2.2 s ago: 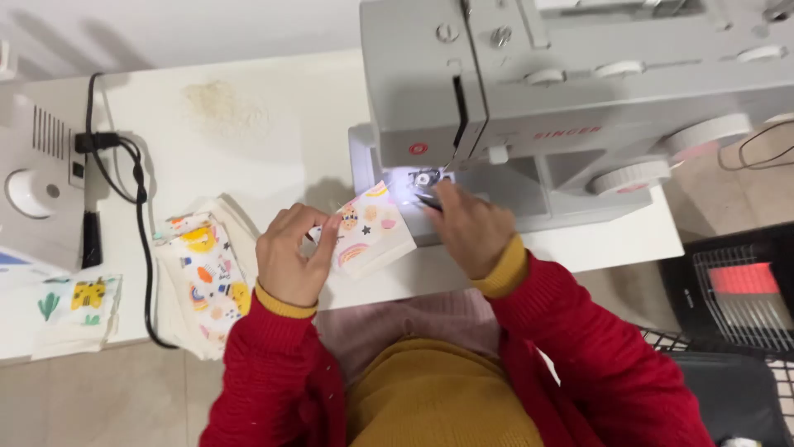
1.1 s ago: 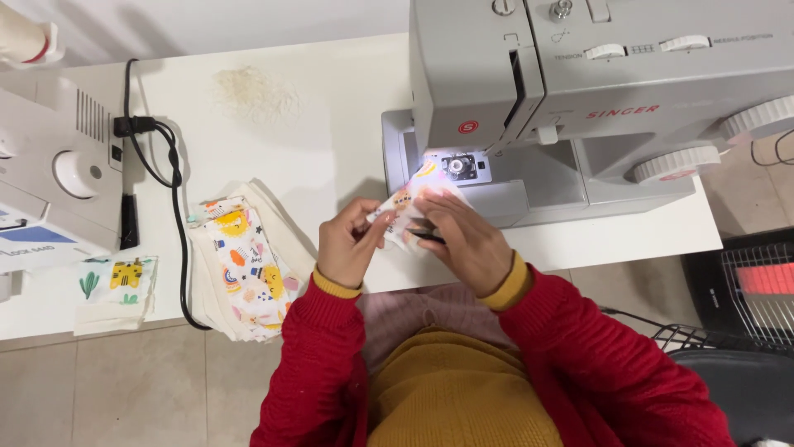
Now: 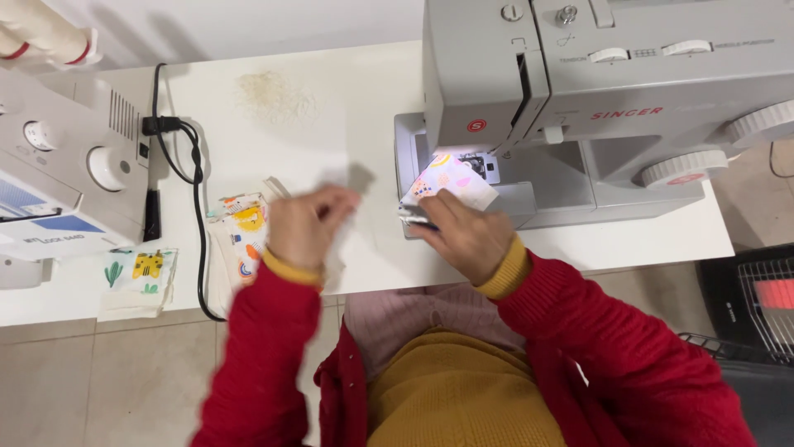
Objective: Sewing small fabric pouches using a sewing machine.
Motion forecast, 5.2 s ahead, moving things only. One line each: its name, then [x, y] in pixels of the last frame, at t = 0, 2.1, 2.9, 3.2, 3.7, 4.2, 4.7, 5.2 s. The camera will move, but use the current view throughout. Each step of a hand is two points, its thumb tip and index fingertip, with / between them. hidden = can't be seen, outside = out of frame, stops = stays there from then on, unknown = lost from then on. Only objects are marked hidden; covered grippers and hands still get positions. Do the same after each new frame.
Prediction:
fabric pouch with pink and peach print: [450, 184] outside stops
dark thread snips: [417, 220] outside [554, 245] [536, 248] [548, 241] stops
fabric piece with yellow sun print: [242, 242] [242, 242] [242, 242] [252, 253] [233, 268] [306, 350] [407, 296] [383, 309]
right hand: [413, 233]/[428, 209] outside [562, 249]/[543, 231] [556, 257]/[531, 227] [473, 242]/[451, 233] [387, 258]/[370, 212] [420, 223]/[424, 219] [430, 326]/[414, 321]

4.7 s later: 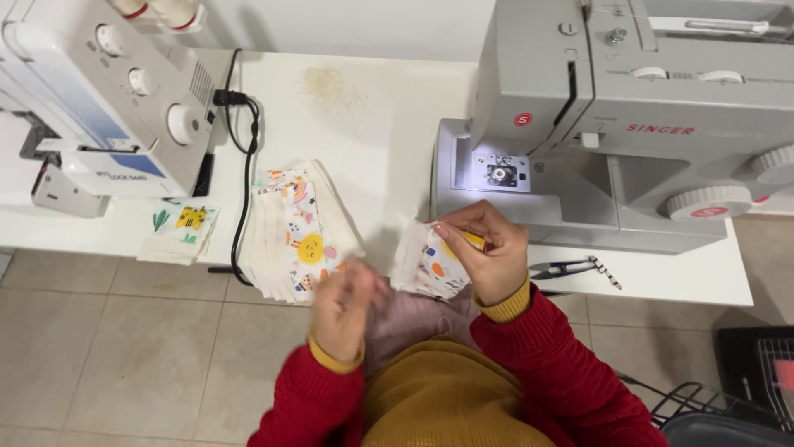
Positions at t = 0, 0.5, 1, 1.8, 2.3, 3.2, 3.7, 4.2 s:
dark thread snips: [562, 268] [562, 268] [562, 268] [558, 273] [573, 277] [567, 301] [611, 326] [626, 345]
fabric piece with yellow sun print: [433, 261] [416, 270] [451, 285] [481, 291] [524, 309] [534, 328] [548, 335] [573, 339]
left hand: [379, 281]/[385, 276] [395, 254]/[408, 243] [435, 273]/[451, 254] [464, 273]/[467, 259] [511, 282]/[512, 276] [539, 300]/[543, 295] [551, 305]/[556, 294] [576, 297]/[573, 293]
right hand: [440, 230]/[445, 226] [436, 329]/[422, 320] [452, 275]/[457, 264] [555, 278]/[562, 255] [583, 284]/[578, 272] [550, 319]/[571, 303] [562, 327]/[577, 300] [576, 334]/[582, 335]

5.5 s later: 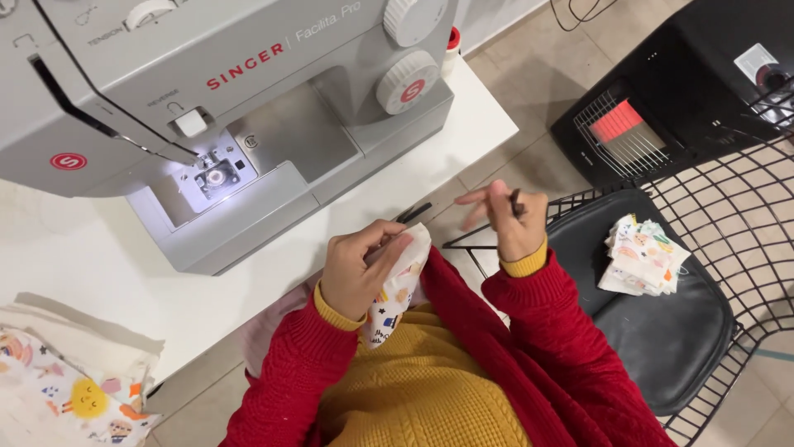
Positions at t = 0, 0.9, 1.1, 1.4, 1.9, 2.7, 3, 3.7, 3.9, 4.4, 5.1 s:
dark thread snips: [515, 204] [548, 183] [524, 189] [436, 231] [401, 251] [392, 207] [378, 207] [385, 196] stops
fabric piece with yellow sun print: [397, 286] [439, 233] [435, 234] [389, 276] [384, 278] [382, 282] [378, 285] [356, 294] [342, 278] [350, 242] [378, 266]
left hand: [407, 239]/[405, 236] [382, 262]/[373, 250] [380, 261]/[372, 250] [380, 259]/[372, 248] [377, 263]/[376, 248] [366, 261]/[362, 257] [365, 263]/[363, 258] [326, 268]/[327, 267] [288, 264]/[288, 266] [344, 265]/[334, 264] [355, 267]/[349, 252]
right hand: [492, 183]/[469, 188] [504, 172]/[506, 178] [492, 176]/[492, 180] [436, 233]/[433, 209] [392, 266]/[407, 242] [402, 215]/[400, 194] [392, 222]/[372, 195] [386, 298]/[368, 274] [387, 272]/[376, 261] [360, 258]/[367, 245] [384, 263]/[367, 253]

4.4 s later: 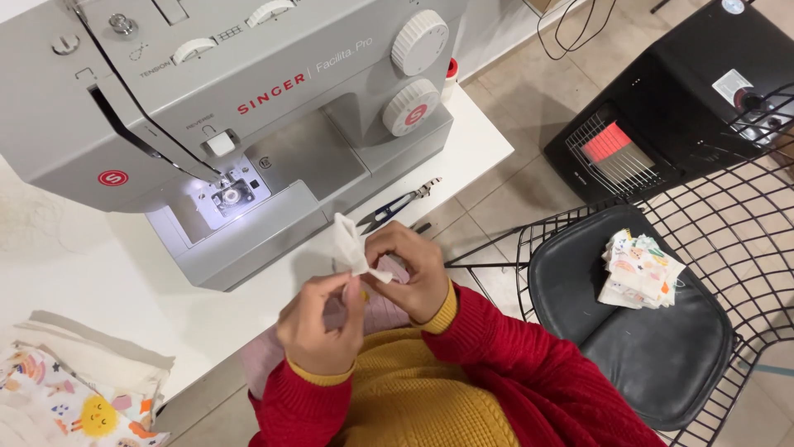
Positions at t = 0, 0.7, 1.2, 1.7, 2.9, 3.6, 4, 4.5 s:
fabric piece with yellow sun print: [356, 255] [383, 278] [383, 274] [388, 282] [379, 285] [366, 328] [370, 323] [366, 295]
left hand: [350, 276]/[341, 276] [362, 279]/[357, 264] [362, 285]/[358, 278] [372, 284]/[365, 271] [367, 282]/[347, 269] [372, 294]/[355, 278] [371, 292]/[357, 278] [347, 268]/[339, 263]
right hand: [365, 271]/[372, 257] [388, 276]/[372, 266] [387, 265]/[385, 259] [384, 263]/[382, 257] [383, 285]/[378, 256] [401, 277]/[366, 283] [384, 297]/[385, 287] [361, 308]/[377, 271]

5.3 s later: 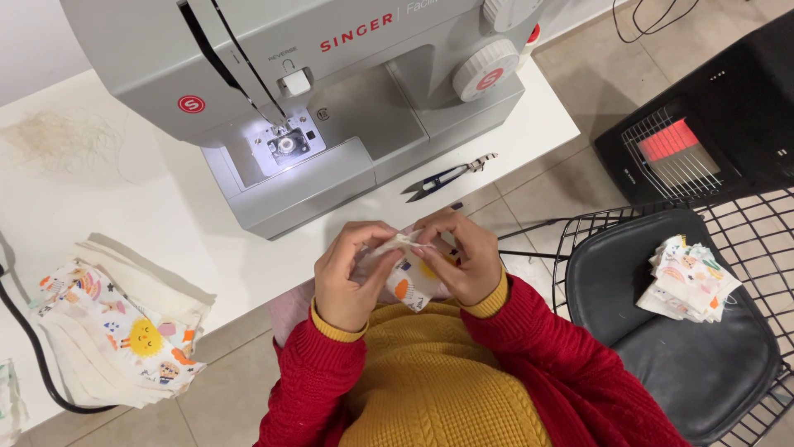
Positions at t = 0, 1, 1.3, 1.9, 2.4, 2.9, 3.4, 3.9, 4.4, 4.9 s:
fabric piece with yellow sun print: [416, 272] [415, 266] [373, 264] [364, 272] [368, 274] [368, 276] [292, 209] [293, 198] [285, 191] [285, 197]
left hand: [401, 253]/[387, 233] [383, 267]/[370, 263] [379, 269]/[357, 245] [343, 257]/[347, 246] [344, 262]/[347, 252] [355, 270]/[348, 253] [262, 165]/[249, 164] [258, 148]/[249, 143] [157, 161]/[148, 144] [255, 156]/[241, 137]
right hand: [419, 247]/[426, 236] [433, 235]/[446, 232] [406, 248]/[419, 242] [377, 254]/[384, 247] [378, 252]/[386, 245] [377, 253]/[385, 247] [314, 179]/[318, 165] [310, 168]/[304, 162] [314, 177]/[299, 161] [313, 180]/[299, 165]

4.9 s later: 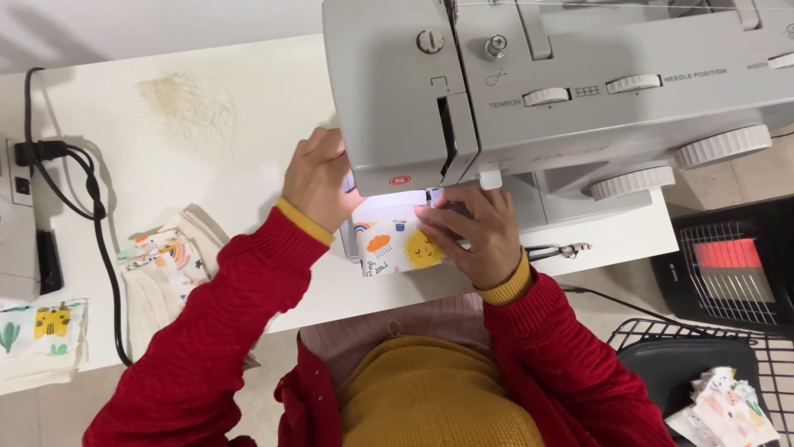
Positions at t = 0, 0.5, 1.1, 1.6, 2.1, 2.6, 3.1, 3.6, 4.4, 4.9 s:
fabric piece with yellow sun print: [396, 236] [396, 235] [397, 234] [409, 239] [407, 235] [406, 220] [407, 206] stops
left hand: [372, 181]/[368, 160] [338, 162]/[347, 142] [267, 165]/[265, 159] [406, 271]/[407, 212] [412, 272]/[400, 214] [411, 259]/[397, 199] [410, 246]/[397, 188] [423, 228]/[402, 199] [423, 248]/[395, 196] [422, 245]/[410, 193]
right hand: [427, 227]/[422, 210] [429, 225]/[423, 209] [428, 223]/[421, 207] [425, 224]/[421, 202] [421, 218]/[423, 200] [426, 207]/[438, 200] [463, 166]/[462, 143] [466, 178]/[465, 158] [470, 214]/[469, 198] [452, 178]/[451, 157]

